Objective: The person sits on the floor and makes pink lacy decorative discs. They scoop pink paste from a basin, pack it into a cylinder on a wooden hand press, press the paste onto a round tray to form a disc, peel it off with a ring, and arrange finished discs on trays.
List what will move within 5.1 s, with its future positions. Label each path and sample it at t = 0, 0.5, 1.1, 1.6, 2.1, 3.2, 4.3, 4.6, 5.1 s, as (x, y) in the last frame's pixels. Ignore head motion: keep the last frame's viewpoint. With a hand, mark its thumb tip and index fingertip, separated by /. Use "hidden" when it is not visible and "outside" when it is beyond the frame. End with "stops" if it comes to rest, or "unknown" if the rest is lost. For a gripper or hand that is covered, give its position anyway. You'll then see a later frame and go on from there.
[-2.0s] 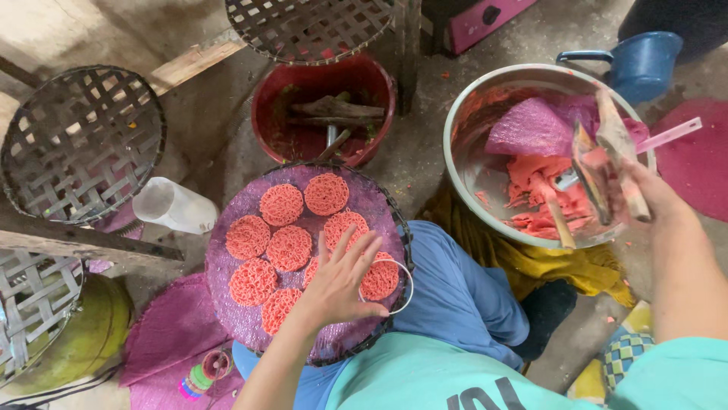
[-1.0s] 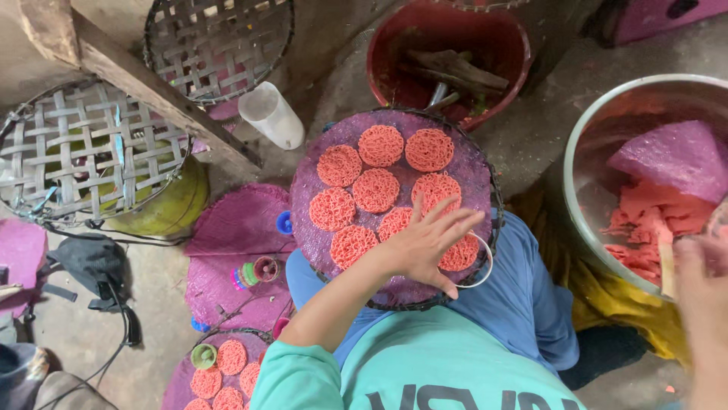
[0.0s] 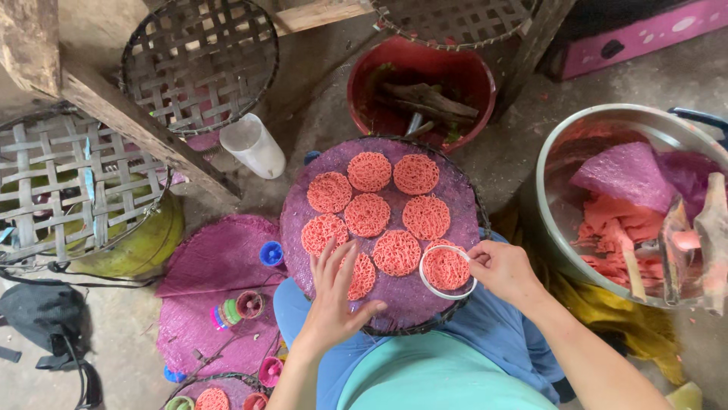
white plastic ring: (448, 272) (445, 262) (519, 282) (486, 306) stops
red plastic mold cup: (250, 304) (250, 304) (250, 304) (250, 304) (244, 304) hidden hidden (406, 307) (406, 307)
bright blue plastic mold cup: hidden hidden hidden hidden hidden (349, 255) (391, 304) (442, 203) (447, 187)
yellow plastic mold cup: hidden hidden hidden hidden hidden (347, 233) (372, 282) (357, 272) (291, 253)
gray-blue plastic mold cup: hidden hidden hidden hidden hidden hidden (365, 285) (341, 278) (289, 272)
left hand: (386, 306)/(356, 245) (389, 306)/(362, 247) (282, 286)/(236, 251) (218, 281)/(172, 272) (233, 275)/(211, 260) (336, 260)/(346, 218) (380, 299)/(379, 248) (343, 271)/(353, 236) (277, 257)/(283, 229)
right hand: (469, 263)/(469, 257) (467, 249)/(466, 240) (527, 278)/(523, 273) (518, 282)/(529, 281) (526, 271)/(544, 270) (369, 312)/(341, 249) (390, 337)/(385, 268) (429, 229)/(435, 175) (428, 205)/(443, 150)

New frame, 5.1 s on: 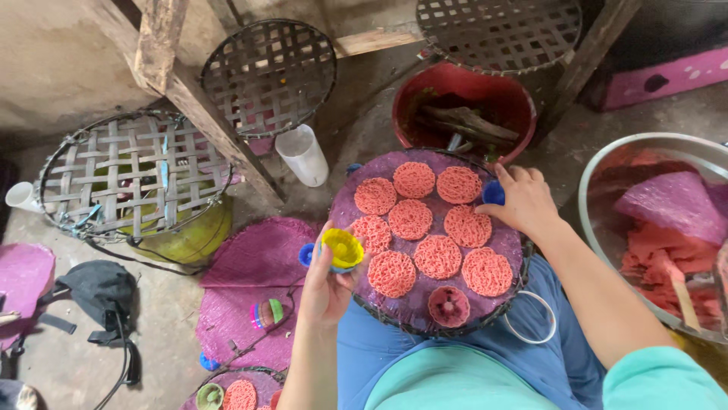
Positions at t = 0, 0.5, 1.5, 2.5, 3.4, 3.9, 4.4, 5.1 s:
round purple-lined tray with nine pink discs: (429, 240) (429, 240) (429, 240) (432, 238) (210, 376) outside outside (312, 306)
red plastic mold cup: (448, 306) (448, 306) (448, 306) (449, 304) outside outside outside outside
bright blue plastic mold cup: (494, 194) (489, 193) (489, 193) (500, 197) (210, 321) outside (140, 382) (353, 264)
yellow plastic mold cup: (340, 247) (374, 226) (380, 161) (386, 160) (80, 401) outside outside (212, 258)
gray-blue plastic mold cup: (338, 263) (364, 262) (348, 267) (354, 261) outside outside outside (226, 409)
left hand: (330, 247)/(334, 224) (356, 257)/(359, 232) (374, 285)/(326, 247) (369, 290)/(364, 273) outside outside outside outside/(238, 407)
right hand: (471, 213)/(488, 163) (379, 236)/(360, 198) (436, 199)/(438, 163) (524, 248)/(517, 230) unknown

